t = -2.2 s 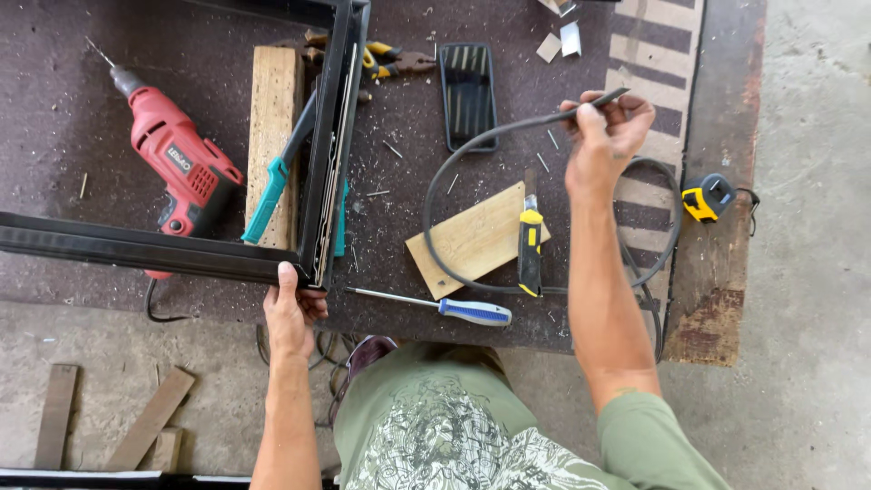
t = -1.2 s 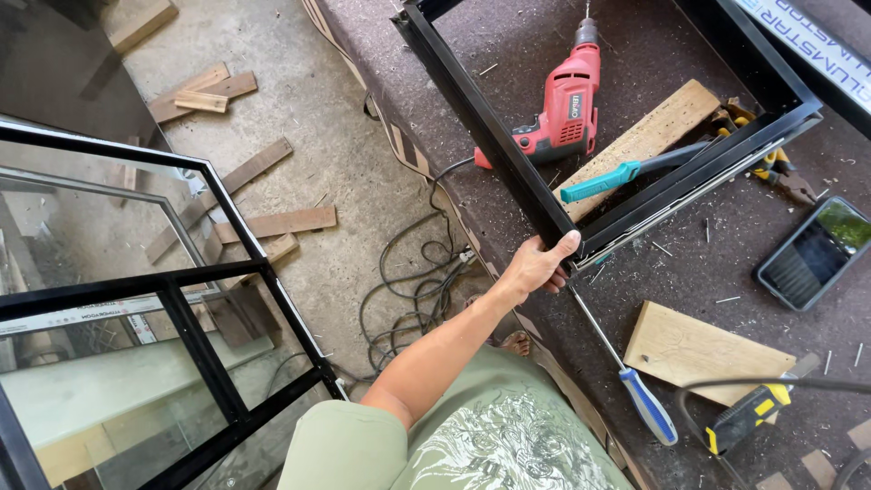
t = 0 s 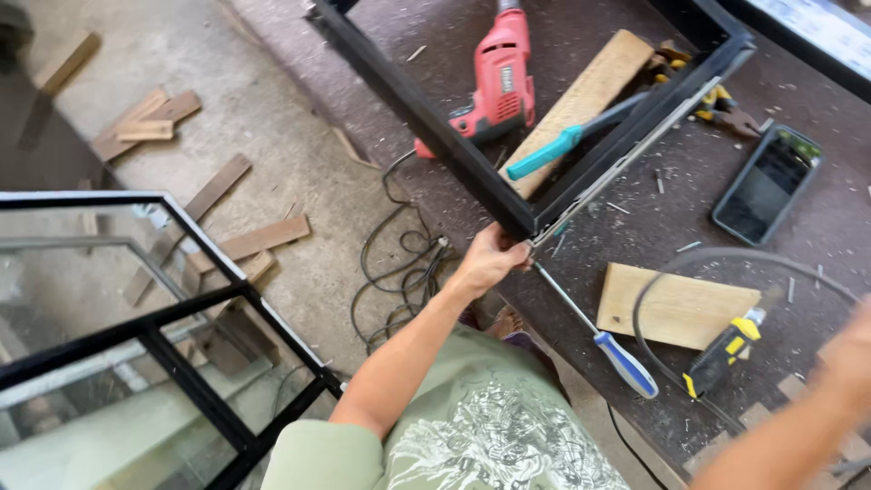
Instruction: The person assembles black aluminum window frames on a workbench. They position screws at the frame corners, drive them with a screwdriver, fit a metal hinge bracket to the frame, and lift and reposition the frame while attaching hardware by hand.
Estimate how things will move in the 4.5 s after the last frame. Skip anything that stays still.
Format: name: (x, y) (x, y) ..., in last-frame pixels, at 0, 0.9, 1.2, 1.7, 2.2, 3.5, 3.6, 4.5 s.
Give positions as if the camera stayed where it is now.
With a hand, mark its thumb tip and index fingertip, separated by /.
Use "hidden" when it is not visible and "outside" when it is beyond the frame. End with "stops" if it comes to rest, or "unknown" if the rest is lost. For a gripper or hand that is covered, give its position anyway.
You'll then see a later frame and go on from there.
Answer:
black aluminum window frame: (533, 68) (507, 75) (518, 83) (463, 82) (471, 78) (483, 69) stops
black rubber gasket strip: (742, 265) (742, 394) stops
blue and white screwdriver: (604, 340) (604, 340) (604, 340) (604, 340) (604, 340) (525, 344) (528, 338) (535, 331)
metal friction hinge: hidden outside outside (322, 193) (434, 179) (546, 210) stops
left hand: (530, 246)/(532, 232) outside outside (310, 157)/(344, 163) (415, 187)/(440, 173) (521, 202)/(536, 189) stops
right hand: (814, 288)/(836, 271) (546, 242)/(571, 237) (559, 253)/(602, 246) (663, 3)/outside (702, 31)/(700, 23) (500, 377)/(518, 364) (505, 371)/(523, 359) (512, 364)/(528, 350)

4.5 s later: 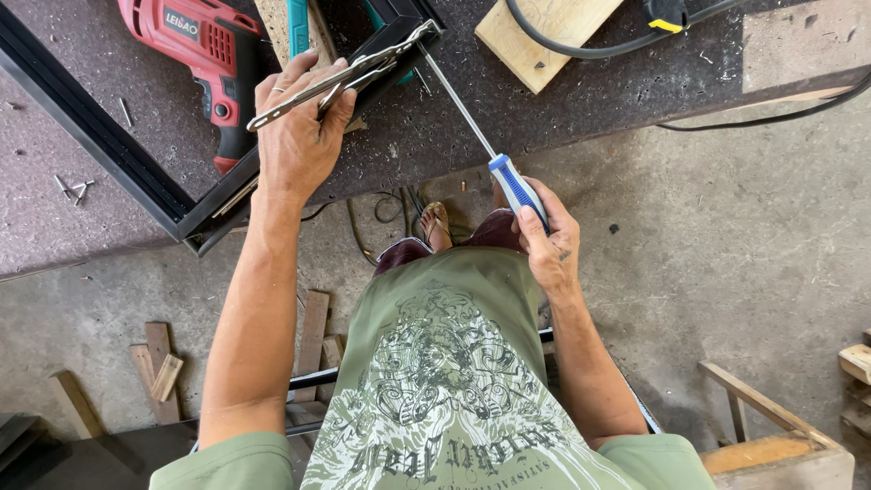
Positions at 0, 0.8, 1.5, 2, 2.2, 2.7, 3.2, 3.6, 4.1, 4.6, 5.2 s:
black aluminum window frame: (197, 48) (183, 25) outside outside stops
blue and white screwdriver: (501, 166) (509, 159) (519, 149) (506, 158) (514, 152) (519, 150) (520, 150) (531, 142) (532, 144) (526, 145) (566, 175)
metal friction hinge: (347, 75) (347, 69) (348, 73) (304, 117) stops
left hand: (354, 89)/(343, 66) (357, 86)/(350, 65) (367, 84)/(363, 65) (334, 112)/(298, 103) (466, 117)/(454, 105) (472, 56)/(473, 61) (472, 51)/(477, 52) (487, 49)/(483, 47) (480, 57)/(480, 53) (470, 56)/(471, 45) (465, 65)/(475, 62)
right hand: (523, 208)/(523, 181) (546, 186)/(540, 161) (553, 182)/(559, 153) (545, 173)/(518, 159) (522, 185)/(532, 161) (529, 196)/(544, 170) (563, 186)/(546, 158) (594, 170)/(575, 151) (596, 178)/(560, 168) (591, 174)/(556, 165) (614, 207)/(593, 187)

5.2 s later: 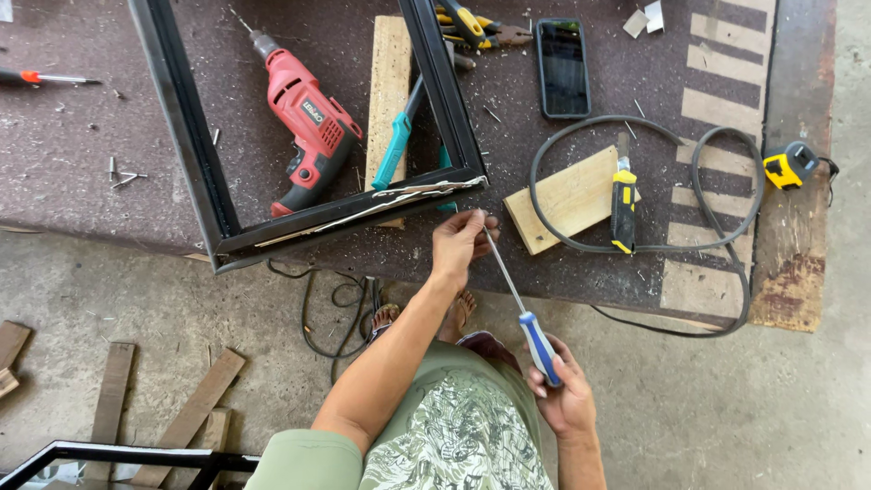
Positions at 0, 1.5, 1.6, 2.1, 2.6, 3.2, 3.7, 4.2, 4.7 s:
black aluminum window frame: (306, 88) (333, 108) (333, 107) (324, 109) (314, 102) (269, 96) stops
blue and white screwdriver: (528, 320) (358, 334) (357, 335) (334, 343) (321, 343) (322, 340) (331, 334) stops
left hand: (480, 214)/(486, 214) (281, 244)/(273, 219) (281, 243)/(275, 219) (281, 242)/(274, 222) (281, 239)/(277, 218) (346, 398)/(314, 390) (302, 390)/(332, 374) (311, 386)/(337, 369) (311, 380)/(357, 379)
right hand: (559, 359)/(545, 337) (374, 364)/(365, 336) (373, 364)/(364, 336) (352, 356)/(320, 355) (307, 363)/(328, 350) (309, 345)/(307, 334) (328, 354)/(328, 334) (328, 354)/(320, 337) (328, 354)/(313, 334)

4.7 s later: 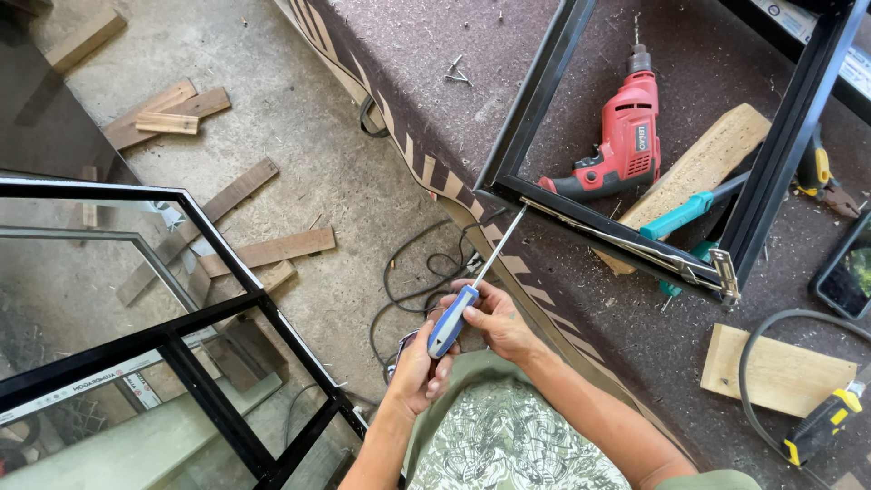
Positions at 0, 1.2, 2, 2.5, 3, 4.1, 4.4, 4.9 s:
black aluminum window frame: (674, 120) (674, 120) (674, 120) (674, 120) (674, 120) (666, 102) (666, 105) (645, 103)
blue and white screwdriver: (468, 294) (463, 283) (468, 289) (466, 290) (460, 289) (723, 341) (716, 315) outside
metal friction hinge: (640, 248) (640, 248) (640, 248) (640, 248) (640, 248) (643, 250) (632, 248) (801, 378)
left hand: (426, 315)/(456, 346) (422, 314)/(427, 313) (425, 324)/(439, 332) (427, 327)/(435, 322) (422, 307)/(447, 332) (525, 218)/(513, 206) (513, 205)/(505, 199) (610, 322)/(611, 315)
right hand: (466, 312)/(459, 286) (456, 301)/(450, 286) (453, 301)/(457, 290) (456, 294)/(463, 286) (540, 210)/(525, 212) (718, 291)/(777, 283) (689, 269)/(696, 269) outside

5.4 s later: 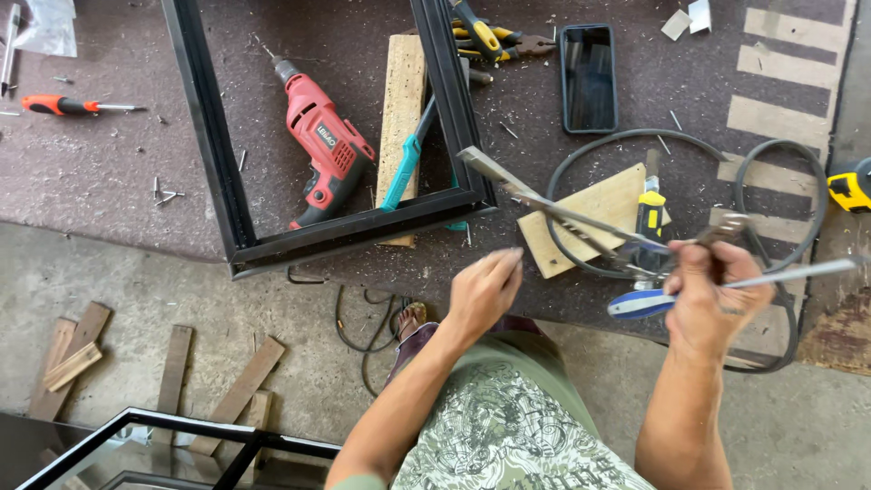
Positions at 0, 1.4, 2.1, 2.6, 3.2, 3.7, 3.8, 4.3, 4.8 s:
black aluminum window frame: (324, 106) (324, 106) (324, 106) (324, 106) (332, 61) (324, 82) (327, 75) stops
blue and white screwdriver: (694, 294) (567, 311) (585, 287) (677, 257) (771, 202) (732, 176) stops
metal friction hinge: (599, 225) (287, 181) (128, 137) (155, 115) (217, 10) stops
left hand: (517, 266)/(517, 251) (385, 190)/(363, 195) (166, 164)/(141, 174) (168, 134)/(166, 126) (461, 227)/(490, 182) (444, 236)/(468, 207) (447, 238)/(468, 209) (449, 232)/(472, 214) (444, 233)/(468, 220)
right hand: (689, 241)/(693, 244) (544, 285)/(542, 270) (574, 297)/(590, 264) (660, 282)/(688, 262) (691, 228)/(692, 234) (471, 224)/(462, 238) (470, 227)/(460, 243) (470, 239)/(458, 252) (464, 236)/(460, 252)

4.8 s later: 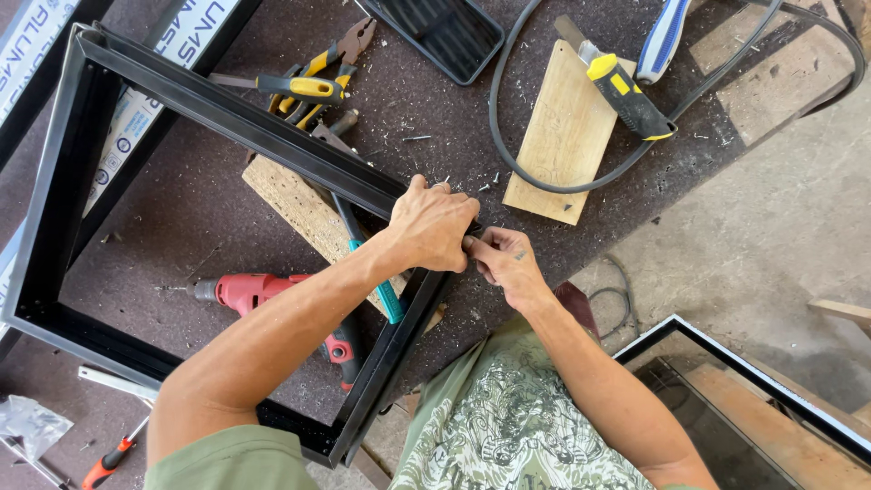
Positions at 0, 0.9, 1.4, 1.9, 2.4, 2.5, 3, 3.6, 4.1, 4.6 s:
black rubber gasket strip: (667, 109) (667, 109) (667, 109) (684, 89) (658, 165) (659, 172) (645, 200) (646, 223) (647, 232) (650, 229)
right hand: (468, 239)/(477, 254) (468, 240)/(475, 256) (488, 250)/(495, 245) (495, 139)/(510, 104) (530, 204)/(559, 184) (492, 144)/(525, 138) (517, 136)/(532, 78) (501, 271)/(498, 251) (469, 236)/(472, 250) (467, 236)/(482, 243)

